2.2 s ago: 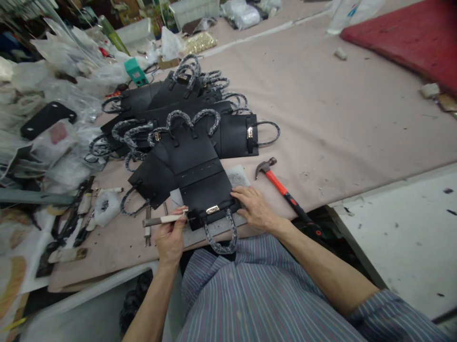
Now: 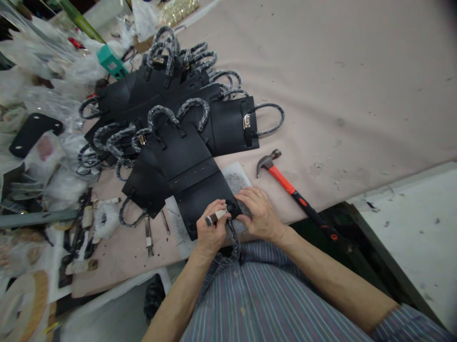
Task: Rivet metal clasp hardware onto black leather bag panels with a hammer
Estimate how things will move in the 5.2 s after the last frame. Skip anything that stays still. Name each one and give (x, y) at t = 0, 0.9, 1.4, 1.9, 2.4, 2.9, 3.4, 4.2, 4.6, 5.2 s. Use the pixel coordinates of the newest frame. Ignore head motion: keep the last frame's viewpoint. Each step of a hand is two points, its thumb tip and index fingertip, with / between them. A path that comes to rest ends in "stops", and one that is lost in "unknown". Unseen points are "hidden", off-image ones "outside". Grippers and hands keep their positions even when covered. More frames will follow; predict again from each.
claw hammer with red and black handle: (290, 189) (294, 184) (280, 227) (354, 218) (285, 187) stops
metal punch wrapped in white tape: (216, 217) (221, 209) (222, 210) (226, 205) (224, 209) (187, 195) (111, 239) (113, 243) stops
left hand: (226, 212)/(226, 211) (226, 213)/(228, 212) (226, 212)/(228, 211) (227, 212)/(229, 212) (227, 214)/(229, 213) (201, 197)/(207, 198) (122, 238)/(124, 246) (197, 230)/(197, 230) (198, 231)/(203, 230) (194, 239)/(202, 236)
right hand: (238, 215)/(234, 198) (286, 191)/(287, 196) (268, 262)/(289, 269) (289, 280)/(297, 273) (279, 193)/(278, 186) (233, 214)/(221, 201) (232, 215)/(222, 202) (229, 214)/(223, 211) (225, 217)/(225, 217) (235, 214)/(232, 220)

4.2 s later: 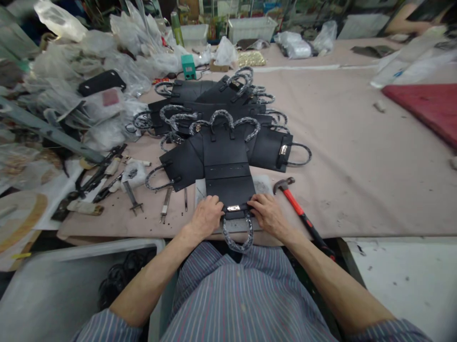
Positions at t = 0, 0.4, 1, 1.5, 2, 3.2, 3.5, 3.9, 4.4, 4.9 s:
flat steel punch: (166, 202) (166, 202) (166, 202) (166, 202) (168, 194) (186, 187) (219, 200) (215, 202) (216, 204) (223, 202)
left hand: (220, 211)/(220, 212) (225, 212)/(226, 213) (217, 217)/(223, 218) (214, 220)/(224, 222) (186, 201)/(182, 207) (199, 193)/(192, 192) (229, 203)/(225, 201) (227, 204)/(224, 204) (227, 206)/(226, 205) (231, 206)/(232, 203)
right hand: (254, 208)/(247, 205) (249, 210)/(246, 211) (257, 211)/(252, 216) (258, 215)/(247, 214) (256, 209)/(250, 202) stops

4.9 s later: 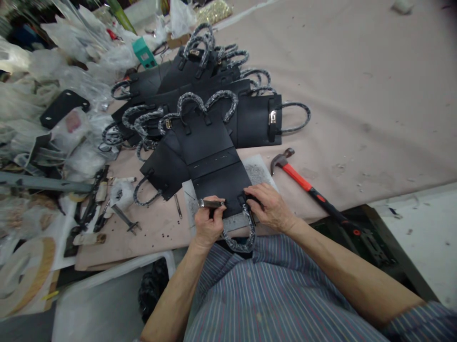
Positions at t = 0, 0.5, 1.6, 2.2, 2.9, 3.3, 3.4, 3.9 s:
claw hammer with red and black handle: (306, 186) (308, 188) (278, 221) (302, 189) (307, 186) stops
flat steel punch: (212, 203) (217, 207) (216, 207) (215, 207) (207, 201) (198, 200) (206, 205) (212, 203)
left hand: (221, 206)/(221, 202) (223, 207)/(225, 204) (224, 208)/(225, 205) (225, 208)/(225, 202) (218, 205)/(220, 203) (214, 203)/(212, 201) (220, 205)/(218, 203) (224, 204)/(223, 202)
right hand: (250, 201)/(242, 193) (300, 188)/(305, 181) (273, 241)/(292, 251) (279, 198)/(275, 187) (243, 200)/(236, 192) stops

